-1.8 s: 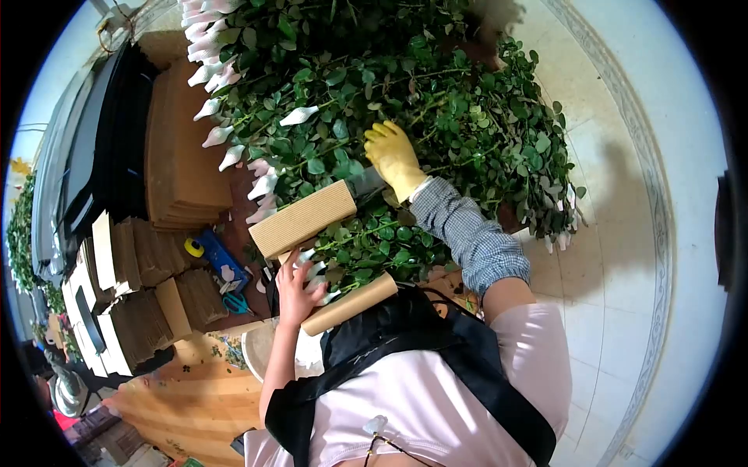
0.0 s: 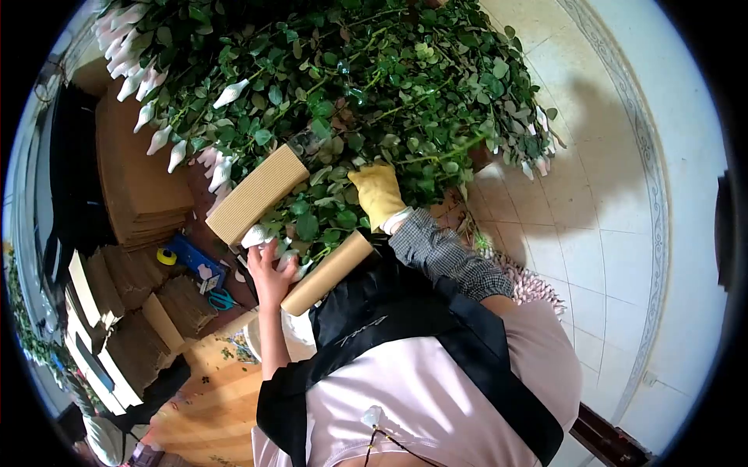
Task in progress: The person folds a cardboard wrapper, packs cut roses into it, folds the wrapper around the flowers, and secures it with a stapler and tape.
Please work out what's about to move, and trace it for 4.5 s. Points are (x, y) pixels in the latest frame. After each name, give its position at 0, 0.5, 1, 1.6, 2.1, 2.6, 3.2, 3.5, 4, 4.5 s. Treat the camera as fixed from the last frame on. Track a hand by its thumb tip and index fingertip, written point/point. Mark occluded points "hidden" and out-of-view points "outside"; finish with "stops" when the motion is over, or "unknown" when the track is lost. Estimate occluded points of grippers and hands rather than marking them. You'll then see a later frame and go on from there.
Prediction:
pink rose: hidden (306, 265) (306, 265) (309, 262) (284, 276) (278, 281) stops
pink rose: hidden (291, 235) (291, 235) (291, 235) (291, 235) (291, 235) (278, 241) (280, 241) (239, 266) (239, 266)
pink rose: (345, 190) (285, 212) (285, 212) (285, 212) (285, 212) (285, 212) (285, 212) (285, 212) (294, 201) (288, 207)
white foam net sleeve: hidden (287, 279) (287, 279) (290, 276) (238, 297) hidden hidden hidden hidden hidden
white foam net sleeve: (256, 236) (255, 237) (255, 237) (255, 237) (255, 237) (255, 237) (255, 237) (255, 237) (258, 234) (264, 290)
left hand: (292, 260)/(275, 241) (319, 460)/(350, 463) outside (294, 278)/(285, 284) (238, 301)/(243, 306) (279, 262)/(280, 266) (270, 257)/(264, 264) (247, 270)/(256, 271) (259, 242)/(258, 243) (256, 259)/(258, 260)
right hand: (362, 182)/(361, 172) (356, 175)/(346, 153) (301, 216)/(278, 202) (305, 268)/(309, 257) (297, 264)/(296, 255) (301, 255)/(303, 242) (297, 241)/(303, 223) (306, 233)/(315, 223) (313, 211)/(320, 207) (296, 221)/(303, 210)

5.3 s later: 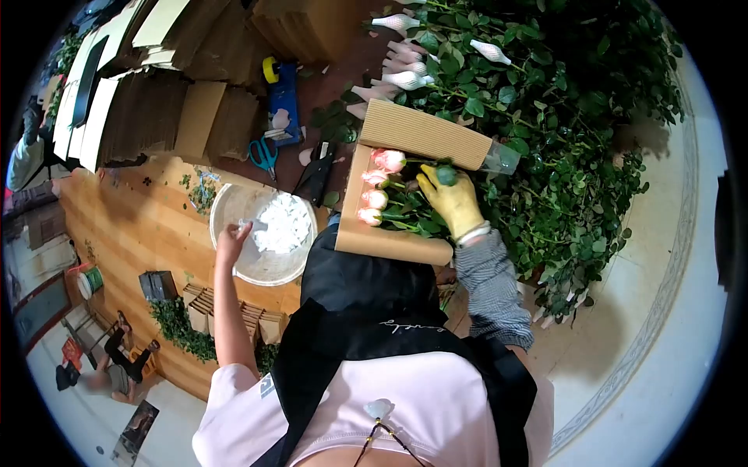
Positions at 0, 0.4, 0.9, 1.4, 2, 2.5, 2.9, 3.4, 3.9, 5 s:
pink rose: (395, 183) (395, 183) (395, 183) (379, 185) (382, 187) (381, 191) (380, 190) (384, 192) (384, 192) hidden
pink rose: (417, 163) (412, 165) (412, 165) (412, 165) (459, 179) (395, 176) (387, 173) (388, 171) (384, 172) hidden
left hand: (247, 222)/(237, 225) (333, 180)/(336, 187) (358, 196)/(359, 187) (374, 189)/(365, 170) (378, 193)/(370, 173) (374, 195)/(369, 176) (371, 194)/(367, 177) (373, 173)/(361, 158) (381, 173)/(372, 168) (325, 145)/(349, 156)
right hand: (421, 180)/(426, 172) (391, 208)/(398, 199) (381, 221)/(391, 205) (388, 196)/(391, 182) (441, 191)/(450, 187) (402, 183)/(403, 185) (393, 181)/(394, 180) (400, 178)/(400, 164) (394, 183)/(390, 161) (393, 208)/(390, 165)

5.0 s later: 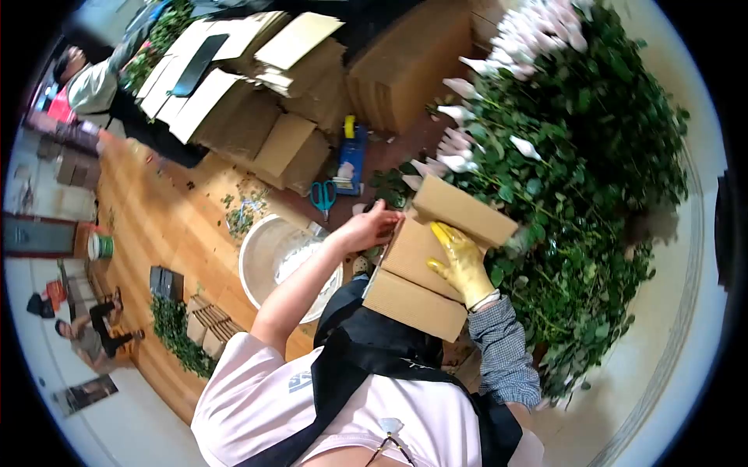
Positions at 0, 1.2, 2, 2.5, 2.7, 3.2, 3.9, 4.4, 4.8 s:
large cardboard divider sheet: (418, 255) (470, 256) stops
small cardboard divider: hidden (424, 250) (433, 244) (438, 235) stops
pink rose: hidden hidden (545, 204) (491, 308) (494, 309) (490, 306) (469, 296) (469, 306) (468, 299)
pink rose: (561, 181) (561, 181) (561, 181) (561, 181) (561, 181) (547, 227) (511, 292) (492, 306) (495, 300)
white foam net sleeve: (526, 148) (526, 148) (526, 148) (526, 148) (526, 148) (440, 171) (435, 234) (412, 260) (416, 260)
left hand: (383, 201)/(399, 216) (419, 246)/(404, 245) (416, 297)/(428, 266) (416, 270)/(427, 261) (412, 284)/(425, 268) (419, 280)/(428, 266) (424, 274)/(425, 261) (425, 276)/(437, 261) (425, 277)/(438, 262)
right hand: (427, 265)/(432, 228) (439, 260)/(442, 236) (539, 205)/(538, 197) (483, 316)/(486, 301) (527, 282)/(532, 256) (563, 243)/(558, 234) (516, 314)/(520, 300) (478, 322)/(480, 310) (482, 318)/(493, 304)

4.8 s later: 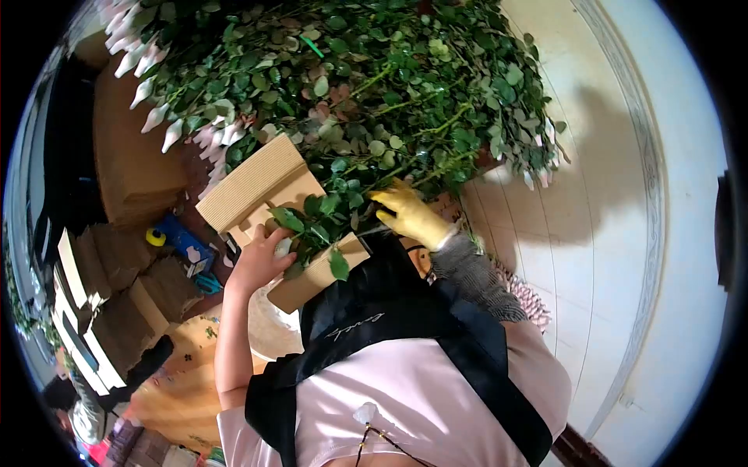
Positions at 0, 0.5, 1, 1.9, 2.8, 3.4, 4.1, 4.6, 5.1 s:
pink rose: (321, 243) (304, 256) stops
pink rose: (345, 210) (290, 238) stops
pink rose: hidden hidden (320, 94) (310, 70) (352, 188) (299, 221) stops
pink rose: hidden hidden hidden hidden hidden (309, 82) (333, 184) (286, 208) (286, 208)
white foam net sleeve: hidden hidden (232, 134) (212, 144) (260, 244) stops
left hand: (291, 258)/(288, 233) (279, 264)/(279, 245) (284, 258)/(276, 243) (279, 262)/(272, 244) (283, 258)/(273, 246) (285, 259)/(274, 244) (280, 256)/(260, 235) stops
right hand: (379, 214)/(370, 195) (376, 204)/(363, 178) (323, 98)/(318, 99) (348, 63)/(341, 40) (399, 181)/(386, 172) (320, 85)/(311, 81) (368, 166)/(362, 166) (368, 161)/(355, 144) (253, 38)/(250, 34)

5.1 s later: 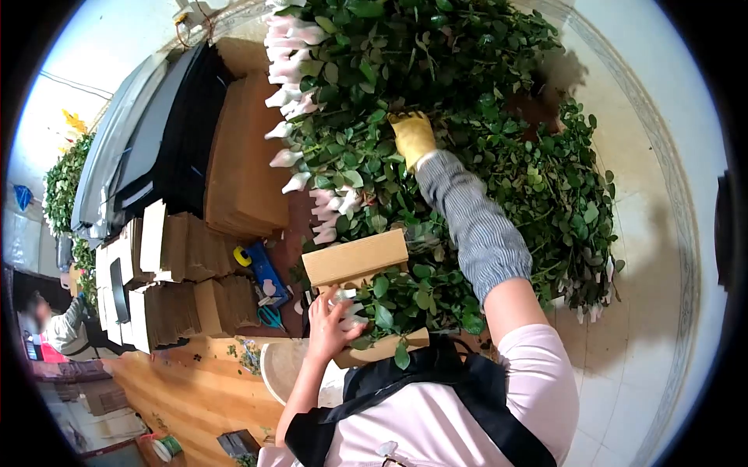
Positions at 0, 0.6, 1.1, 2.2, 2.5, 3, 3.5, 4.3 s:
pink rose: (383, 333) (383, 333) (383, 333) (383, 333) (383, 333) (383, 333) (383, 333) (366, 332)
pink rose: (395, 120) (403, 133) (406, 151) (538, 80) (472, 121) (426, 263) (372, 274) (372, 274)
white foam net sleeve: hidden hidden hidden hidden hidden hidden (347, 337) (303, 333)
white foam net sleeve: hidden hidden hidden (603, 3) (348, 136) (337, 285) stops
left hand: (359, 325)/(349, 302) (358, 326)/(348, 303) (359, 325)/(348, 303) (360, 324)/(347, 301) (360, 324)/(347, 299) (360, 327)/(353, 304) (327, 323)/(326, 311) (293, 332)/(295, 339)
right hand: (393, 129)/(390, 123) (411, 134)/(405, 113) (412, 151)/(406, 133) (531, 100)/(533, 87) (525, 146)/(520, 126) (461, 269)/(452, 259) (414, 296)/(409, 280) (370, 333)/(374, 325)

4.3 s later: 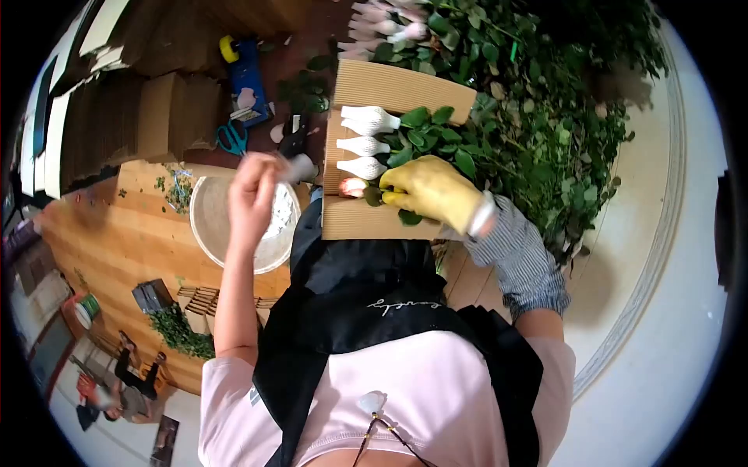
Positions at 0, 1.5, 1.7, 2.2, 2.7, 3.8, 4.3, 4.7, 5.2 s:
pink rose: (395, 148) (382, 148) (382, 146) (382, 146) (382, 146) (382, 146) (375, 149) (371, 155) (370, 142)
pink rose: (397, 127) (397, 127) (397, 127) (392, 126) (369, 126) stops
pink rose: (415, 121) (415, 121) (415, 121) (413, 116) (409, 119) (407, 123) (407, 123) (407, 123) (398, 123)
white foam net sleeve: (362, 146) (363, 125) (260, 155) hidden hidden hidden hidden hidden hidden
white foam net sleeve: (363, 126) (363, 126) (363, 126) (376, 122) (329, 154) hidden hidden hidden hidden
left hand: (282, 166)/(281, 176) (339, 133)/(335, 134) (271, 134)/(264, 147) (358, 116)/(360, 126) (326, 134)/(315, 136) (325, 154)/(322, 149) (355, 192)/(362, 169) (369, 198)/(362, 178) (369, 142)/(352, 120)
right hand: (388, 194)/(394, 186) (400, 136)/(405, 137) (400, 137)/(406, 134) (400, 138)/(407, 132) (396, 134)/(406, 132) (365, 179)/(381, 173) (384, 156)/(386, 143) (387, 147)/(396, 141) (401, 146)/(402, 126)

